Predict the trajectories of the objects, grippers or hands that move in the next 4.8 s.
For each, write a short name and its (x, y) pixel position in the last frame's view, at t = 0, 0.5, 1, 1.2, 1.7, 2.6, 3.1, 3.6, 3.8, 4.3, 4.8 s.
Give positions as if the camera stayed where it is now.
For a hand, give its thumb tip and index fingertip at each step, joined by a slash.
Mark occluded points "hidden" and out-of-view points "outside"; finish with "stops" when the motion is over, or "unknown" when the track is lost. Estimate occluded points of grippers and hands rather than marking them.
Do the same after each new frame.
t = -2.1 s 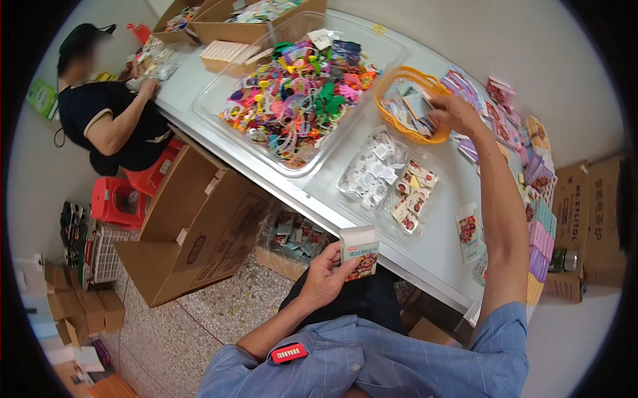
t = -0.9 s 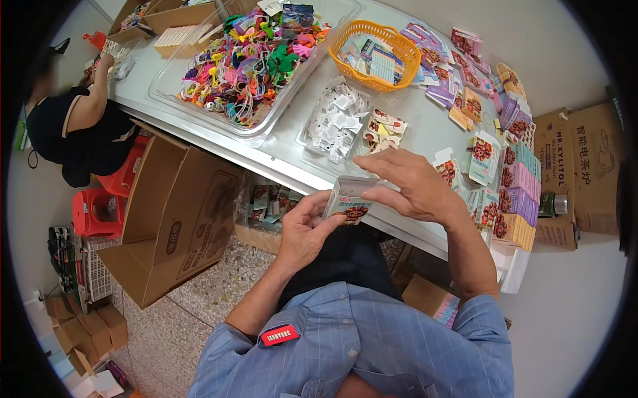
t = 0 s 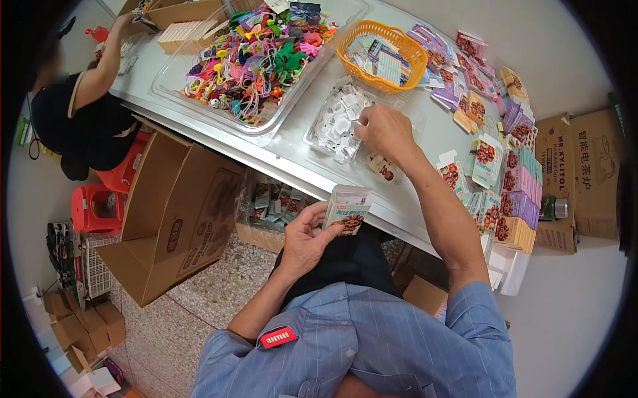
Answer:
mint green printed small carton: (348, 212) (346, 201) (359, 208) (359, 204) (355, 203) (356, 206) stops
small white sachet: (357, 125) (363, 177) hidden hidden hidden hidden hidden hidden hidden hidden hidden
small cartoon packet with yellow back: hidden hidden hidden hidden (380, 147) (365, 201) (368, 195) (370, 193) (373, 190) (375, 194) (352, 223)
left hand: (341, 228)/(334, 205) (338, 218)/(331, 194) (349, 224)/(346, 203) (351, 221)/(346, 200) (347, 220)/(342, 199) (352, 222)/(348, 201) stops
right hand: (360, 131)/(370, 127) (366, 177)/(373, 172) (394, 158)/(396, 150) (396, 135)/(396, 131) (377, 143)/(379, 137) (380, 209)/(378, 203) (381, 197)/(380, 192) (382, 193)/(381, 187) (385, 191)/(385, 185) (385, 194)/(384, 193) (386, 204)/(381, 194)

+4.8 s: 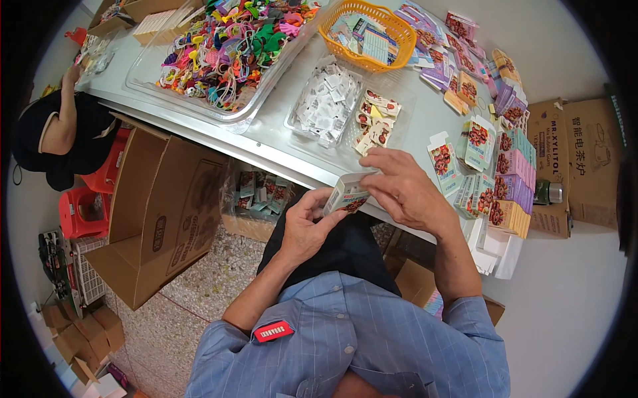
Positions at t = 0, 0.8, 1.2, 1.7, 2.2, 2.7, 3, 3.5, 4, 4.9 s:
mint green printed small carton: (348, 195) (313, 243) (311, 242) (308, 249) (310, 248) (310, 252) (311, 252) (312, 253) (311, 254) (325, 223)
small cartoon packet with yellow back: (341, 211) (314, 246) (313, 249) (312, 252) hidden hidden hidden hidden hidden hidden
left hand: (342, 213)/(337, 192) (307, 253)/(308, 237) (296, 242)/(298, 236) (294, 248)/(296, 242) (294, 236)/(295, 228) (298, 246)/(301, 238) (302, 246)/(303, 237) (304, 242)/(306, 236) (304, 251)/(305, 242) (307, 219)/(302, 206)
right hand: (376, 190)/(370, 179) (330, 237)/(322, 232) (323, 235)/(316, 228) (321, 242)/(314, 239) (323, 232)/(317, 226) (322, 247)/(317, 238) (324, 246)/(318, 238) (324, 241)/(318, 236) (324, 247)/(320, 241) (324, 256)/(341, 217)

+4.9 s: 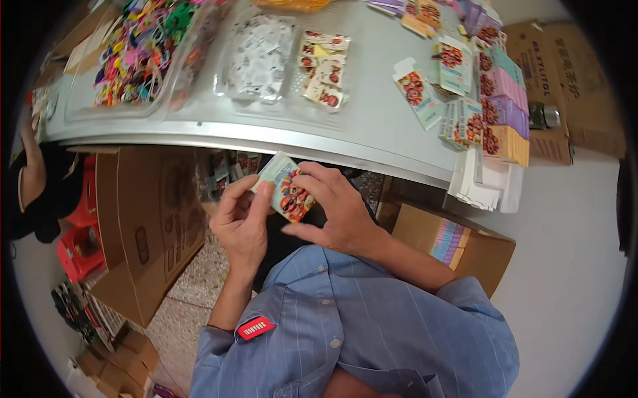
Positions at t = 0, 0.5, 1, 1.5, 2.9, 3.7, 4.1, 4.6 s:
mint green printed small carton: (286, 188) (478, 115) stops
mint green printed small carton: (417, 94) (417, 94) (412, 88) (406, 85) (321, 220) (288, 205) (288, 211) (290, 232)
left hand: (266, 189)/(257, 176) (342, 188)/(339, 174) (332, 194)/(330, 185) (340, 193)/(332, 171) (334, 252)/(344, 223) (284, 201)/(274, 195) (276, 213)/(267, 198) (279, 231)/(276, 221)
right hand: (296, 225)/(300, 178) (474, 128)/(492, 115) (416, 111)/(427, 89) (417, 114)/(416, 92) (335, 227)/(326, 207) (301, 195)/(302, 173) (299, 208)/(296, 185) (301, 222)/(296, 217)

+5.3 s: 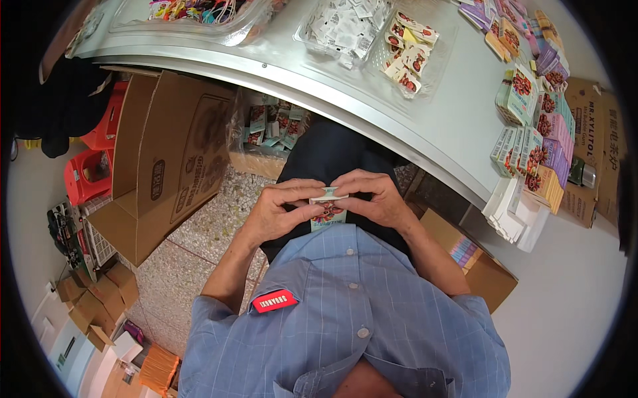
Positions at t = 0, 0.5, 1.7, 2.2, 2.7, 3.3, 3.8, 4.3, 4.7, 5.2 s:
mint green printed small carton: (328, 210) (328, 207) (316, 214) (334, 161) (338, 163) (341, 155) (355, 128) (374, 148) (367, 146) (368, 149)
teal card with orange edge: hidden hidden hidden hidden hidden outside (437, 31) (386, 129) (371, 136) (372, 139)
left hand: (317, 206)/(323, 193) (318, 196)/(322, 188) (315, 213)/(318, 198) (280, 178)/(268, 145) (333, 165)/(314, 125) (337, 156)/(330, 128) (344, 129)/(338, 100) (361, 155)/(359, 126) (355, 153)/(354, 128) (355, 155)/(353, 132)
right hand: (342, 205)/(336, 196) (340, 196)/(331, 188) (333, 209)/(325, 202) (359, 192)/(355, 185) (472, 4)/outside outside (472, 23)/(473, 19) (408, 123)/(408, 110) (430, 64)/(432, 42) (399, 46)/(402, 38)

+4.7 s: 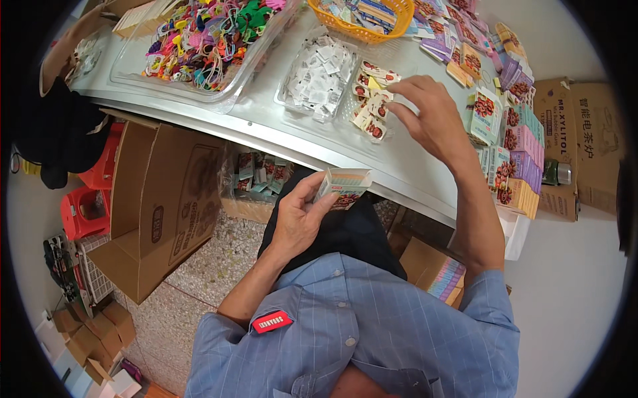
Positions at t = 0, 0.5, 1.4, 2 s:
teal card with orange edge: (347, 181) (348, 183) (340, 170) (333, 170)
small cartoon packet with yellow back: hidden (369, 95) (385, 111) hidden
right hand: (393, 111)/(393, 90) (367, 94)/(370, 86) (386, 94)/(385, 104) (347, 177)/(345, 166)

